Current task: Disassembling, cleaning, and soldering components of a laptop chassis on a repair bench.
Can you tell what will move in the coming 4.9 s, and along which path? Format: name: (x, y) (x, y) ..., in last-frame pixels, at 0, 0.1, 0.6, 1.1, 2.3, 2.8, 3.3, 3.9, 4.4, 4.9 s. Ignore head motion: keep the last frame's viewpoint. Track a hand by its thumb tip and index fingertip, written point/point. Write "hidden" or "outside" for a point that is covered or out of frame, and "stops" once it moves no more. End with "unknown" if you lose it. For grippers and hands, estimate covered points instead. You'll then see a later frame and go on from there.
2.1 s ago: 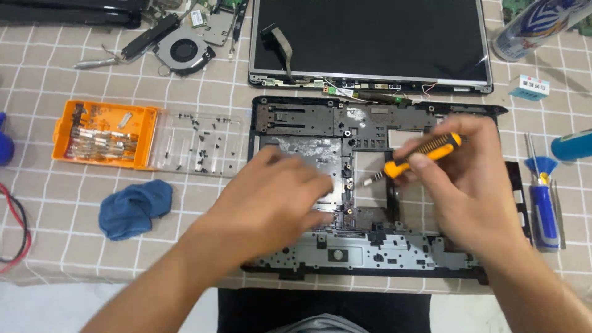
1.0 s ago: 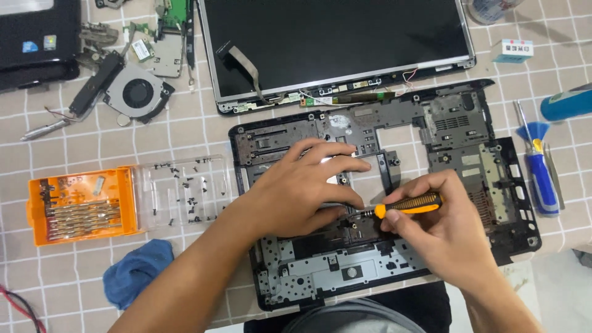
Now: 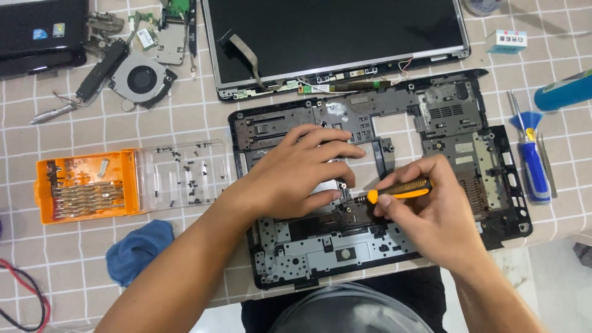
orange and black screwdriver: (389, 193) (389, 192) (387, 194) (407, 185) (327, 167) (318, 152) (322, 173) (320, 184) (314, 163) (315, 165)
blue cleaning cloth: (139, 251) (139, 251) (139, 251) (139, 251) (95, 274) (372, 201) (375, 177) (363, 190) (354, 201) (347, 200)
left hand: (337, 197)/(348, 189) (337, 197)/(348, 189) (338, 197)/(348, 189) (345, 203)/(360, 174) (325, 159)/(320, 163) (326, 155)/(320, 155) (342, 176)/(353, 164) (336, 182)/(363, 174) (331, 163)/(340, 154) (330, 166)/(335, 157)
right hand: (385, 198)/(406, 181) (383, 199)/(405, 182) (382, 199)/(404, 181) (396, 190)/(430, 182) (96, 264)/(106, 255) (380, 156)/(377, 177) (372, 185)/(375, 150) (379, 163)/(360, 173) (365, 214)/(352, 203) (361, 198)/(343, 204)

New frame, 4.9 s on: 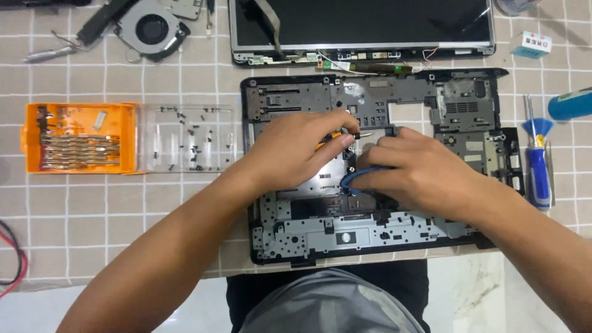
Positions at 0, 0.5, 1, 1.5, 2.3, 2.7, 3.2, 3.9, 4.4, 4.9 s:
orange and black screwdriver: (332, 138) (333, 131) (332, 133) (339, 131) (359, 162) (401, 175) (417, 197) (408, 200) stops
blue cleaning cloth: (357, 179) (357, 180) (429, 161) (463, 161) (573, 165) stops
left hand: (349, 140)/(353, 132) (347, 134)/(350, 127) (348, 136)/(354, 129) (357, 131)/(368, 128) (367, 173)/(382, 161) (384, 198)/(378, 181) (345, 184)/(364, 183) (341, 188)/(367, 191) (332, 185)/(370, 194) (339, 187)/(367, 196)
right hand: (372, 179)/(354, 182) (377, 174)/(355, 184) (435, 151)/(419, 151) (491, 143)/(472, 153) outside (414, 173)/(423, 151) (418, 198)/(440, 191) (397, 200)/(400, 193) stops

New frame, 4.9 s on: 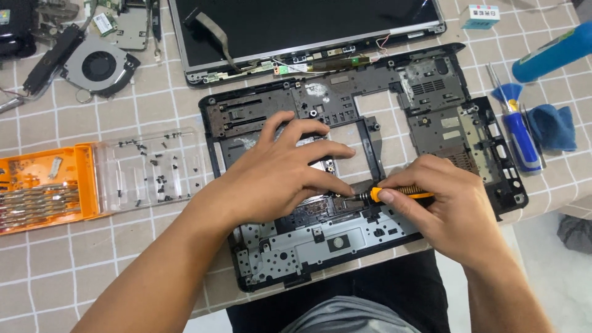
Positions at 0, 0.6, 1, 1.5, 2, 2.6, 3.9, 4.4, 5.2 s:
orange and black screwdriver: (392, 193) (393, 194) (394, 194) (394, 194) (394, 194) (391, 194) (411, 140) stops
left hand: (320, 193)/(351, 197) (315, 191)/(351, 198) (321, 194)/(350, 198) (324, 194)/(351, 197) (326, 195)/(352, 197) (326, 194)/(351, 198) (335, 176)/(351, 130) (353, 180)/(342, 131) (332, 141)/(335, 133)
right hand: (382, 196)/(381, 189) (382, 196)/(381, 188) (382, 195)/(383, 188) (382, 195)/(382, 188) (382, 195)/(381, 188) (381, 194)/(381, 189) outside outside outside

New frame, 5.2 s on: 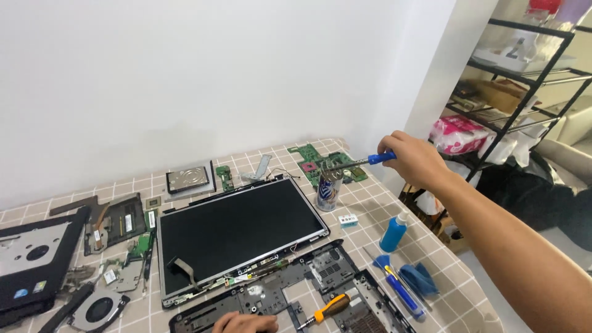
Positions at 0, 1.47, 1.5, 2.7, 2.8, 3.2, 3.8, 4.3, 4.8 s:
blue-handled soldering iron: (369, 160) (384, 150) (385, 150) (324, 164) (329, 183) (327, 257) (325, 308) (322, 316) (323, 318)
left hand: (276, 326)/(280, 317) outside/(280, 319) outside/(279, 318) outside outside outside stops
right hand: (383, 162)/(381, 155) (400, 154)/(399, 143) (400, 155)/(399, 144) (343, 164)/(337, 155) (343, 180)/(336, 164) (334, 230)/(329, 197) (345, 281)/(347, 257) (339, 287)/(342, 267) (335, 284)/(344, 267)

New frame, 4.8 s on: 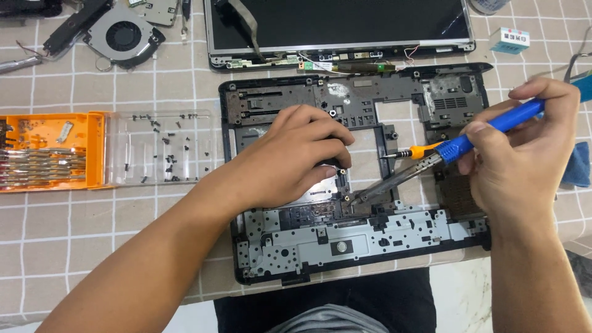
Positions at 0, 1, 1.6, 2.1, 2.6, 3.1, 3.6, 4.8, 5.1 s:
right hand: (472, 119)/(519, 97) (469, 119)/(513, 96) (470, 118)/(524, 104) (472, 123)/(528, 111) (481, 128)/(531, 110) (477, 130)/(529, 114) stops

